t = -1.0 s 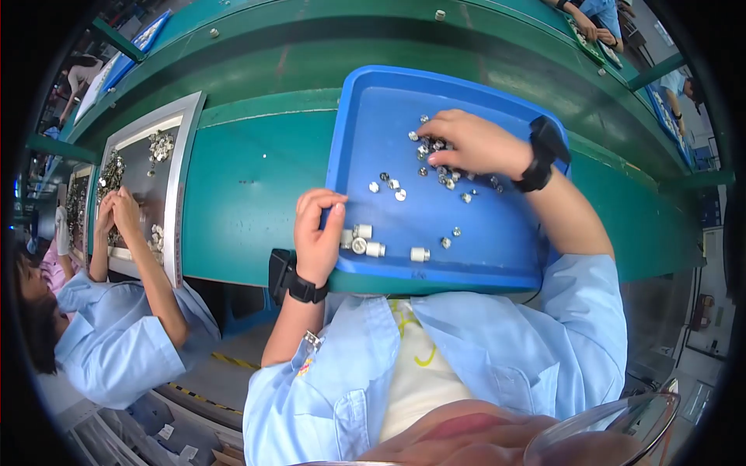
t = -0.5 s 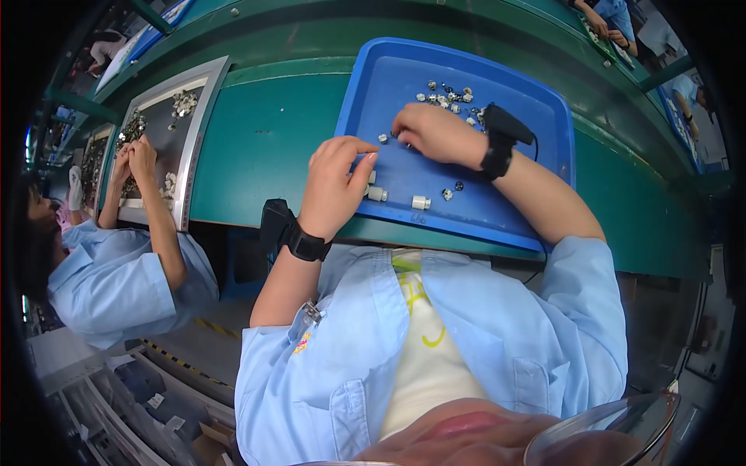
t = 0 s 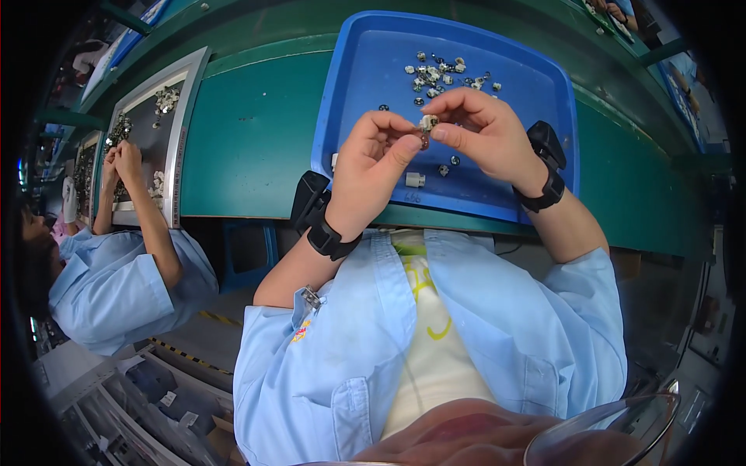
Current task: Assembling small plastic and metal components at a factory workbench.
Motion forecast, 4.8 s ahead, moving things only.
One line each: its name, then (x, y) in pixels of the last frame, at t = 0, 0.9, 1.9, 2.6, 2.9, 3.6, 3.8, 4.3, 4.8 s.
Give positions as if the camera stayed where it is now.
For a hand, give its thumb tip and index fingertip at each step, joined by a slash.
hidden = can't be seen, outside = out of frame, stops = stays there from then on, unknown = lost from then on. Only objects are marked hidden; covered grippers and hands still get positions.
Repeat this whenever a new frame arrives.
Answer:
small white plastic and metal insert: (428, 122) (432, 127) (431, 131) (432, 127) (431, 122) (419, 132) (421, 133) (425, 144) (429, 138)
small round metal disc: (424, 140) (435, 139) (409, 149) (425, 157) (435, 150) hidden hidden hidden hidden
left hand: (420, 145)/(412, 128) (427, 142)/(420, 123) (423, 149)/(419, 135) (426, 163)/(422, 156) (424, 159)/(420, 152) (409, 138)/(412, 116) (410, 141)/(413, 119) (411, 148)/(414, 140) (413, 148)/(407, 132)
right hand: (437, 134)/(426, 111) (444, 128)/(425, 123) (436, 147)/(422, 127) (438, 137)/(420, 123) (436, 133)/(419, 118) (439, 158)/(432, 126) (435, 155)/(436, 133) (438, 153)/(421, 135) (436, 153)/(428, 137)

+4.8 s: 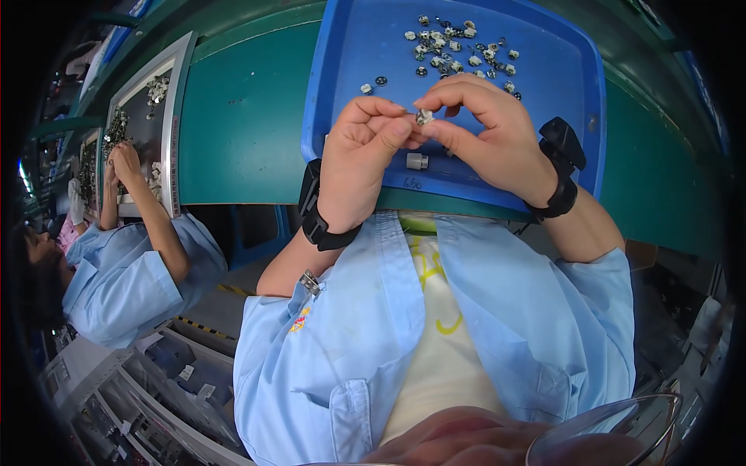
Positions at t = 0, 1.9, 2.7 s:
white cylindrical plastic housing: hidden (367, 153) (380, 111)
left hand: (407, 128)/(401, 109) (364, 151)/(362, 142) (380, 115)/(385, 108)
right hand: (435, 133)/(424, 114) (435, 123)/(422, 108) (428, 118)/(415, 104)

